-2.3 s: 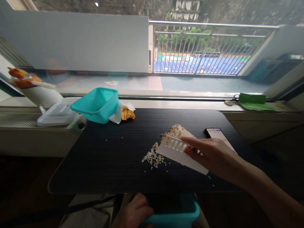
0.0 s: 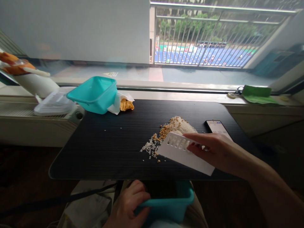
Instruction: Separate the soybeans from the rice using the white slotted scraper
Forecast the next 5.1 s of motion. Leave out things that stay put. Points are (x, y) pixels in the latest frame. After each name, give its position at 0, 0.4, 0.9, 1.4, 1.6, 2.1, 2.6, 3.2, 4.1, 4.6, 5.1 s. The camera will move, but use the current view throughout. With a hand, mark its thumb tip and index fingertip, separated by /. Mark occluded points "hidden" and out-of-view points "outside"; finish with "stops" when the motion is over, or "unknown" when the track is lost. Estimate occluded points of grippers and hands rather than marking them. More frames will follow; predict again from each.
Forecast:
white slotted scraper: (187, 153) (187, 153) (190, 157) (182, 162) (166, 168) (187, 142) (184, 145) (190, 156) (184, 177) (188, 154) (188, 153)
teal plastic tub: (164, 201) (165, 201) (165, 201) (165, 202) (156, 201) (157, 201) (158, 201) (162, 202) (153, 204) (158, 203) (166, 202)
left hand: (147, 202)/(151, 209) (147, 202)/(150, 209) (147, 201)/(151, 208) (148, 201)/(151, 209) (140, 201)/(143, 209) (142, 199)/(146, 208) (142, 199)/(146, 207) (147, 200)/(151, 207) (138, 199)/(141, 209) (141, 203)/(145, 210) (146, 205)/(150, 210)
right hand: (190, 144)/(179, 138) (190, 144)/(180, 139) (194, 148)/(183, 142) (187, 155)/(175, 150) (171, 163)/(164, 164) (193, 138)/(185, 136) (188, 140)/(180, 140) (195, 150)/(187, 149) (186, 168)/(178, 170) (192, 151)/(184, 149) unknown

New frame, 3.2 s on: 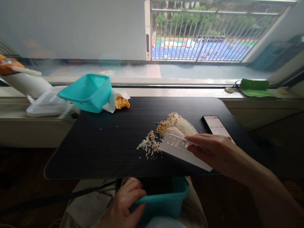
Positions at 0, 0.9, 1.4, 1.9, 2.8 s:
white slotted scraper: (186, 151) (180, 173) (184, 150) (184, 149) (184, 147)
teal plastic tub: (159, 198) (150, 200) (155, 199) (163, 197) (160, 198)
left hand: (144, 196)/(148, 203) (135, 196)/(138, 205) (138, 199)/(142, 206) (143, 201)/(148, 205) (142, 198)/(148, 205)
right hand: (191, 145)/(183, 145) (182, 164)/(173, 166) (187, 147)/(180, 145) unknown

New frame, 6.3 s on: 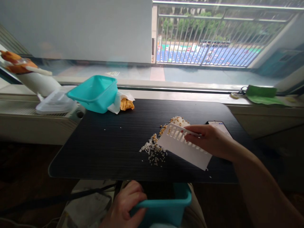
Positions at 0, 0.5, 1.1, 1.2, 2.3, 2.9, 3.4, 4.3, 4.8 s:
white slotted scraper: (186, 146) (193, 153) (186, 150) (181, 148) (214, 176) (185, 161) (194, 155) (183, 150) (186, 150)
right hand: (186, 136)/(182, 135) (193, 144)/(187, 143) (188, 143)/(182, 142) (183, 140)/(176, 140) (216, 168)/(208, 162) (188, 154)/(185, 157) (196, 145)/(194, 145) (186, 143)/(182, 145) (190, 144)/(185, 145)

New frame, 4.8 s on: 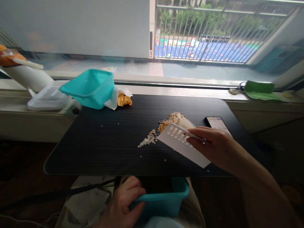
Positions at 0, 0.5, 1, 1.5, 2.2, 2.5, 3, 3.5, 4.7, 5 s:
white slotted scraper: (185, 145) (193, 156) (178, 159) (171, 130) (180, 143) (188, 159) (187, 171) (183, 151) (180, 150) (176, 143)
right hand: (188, 138)/(184, 140) (199, 151)/(193, 151) (183, 154)/(178, 159) (174, 125)/(170, 128) (185, 143)/(178, 142) (194, 158)/(186, 157) (196, 171)/(187, 171) (190, 147)/(183, 148) (188, 151)/(179, 151) (181, 142)/(175, 143)

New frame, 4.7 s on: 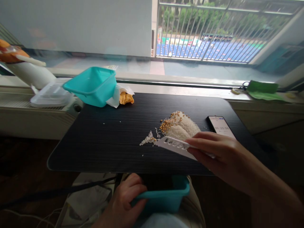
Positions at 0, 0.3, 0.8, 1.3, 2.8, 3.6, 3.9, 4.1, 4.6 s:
white slotted scraper: (183, 148) (179, 141) (175, 137) (174, 137) (178, 142) (176, 149) (167, 152) (158, 159) (155, 169)
teal plastic tub: (160, 194) (160, 194) (160, 194) (160, 194) (155, 195) (155, 194) (155, 195) (146, 194) (143, 194)
left hand: (144, 193)/(148, 201) (144, 192)/(148, 201) (144, 192)/(148, 200) (143, 193)/(148, 201) (138, 194)/(143, 201) (137, 194)/(143, 201) (134, 195)/(143, 201) (126, 195)/(133, 200) (125, 192)/(128, 199)
right hand: (191, 149)/(181, 150) (183, 140)/(177, 142) (181, 135)/(174, 137) (178, 135)/(172, 138) (184, 141)/(179, 142) (182, 149)/(175, 151) (173, 153)/(167, 157) (160, 158)/(156, 163) (161, 168)/(159, 175)

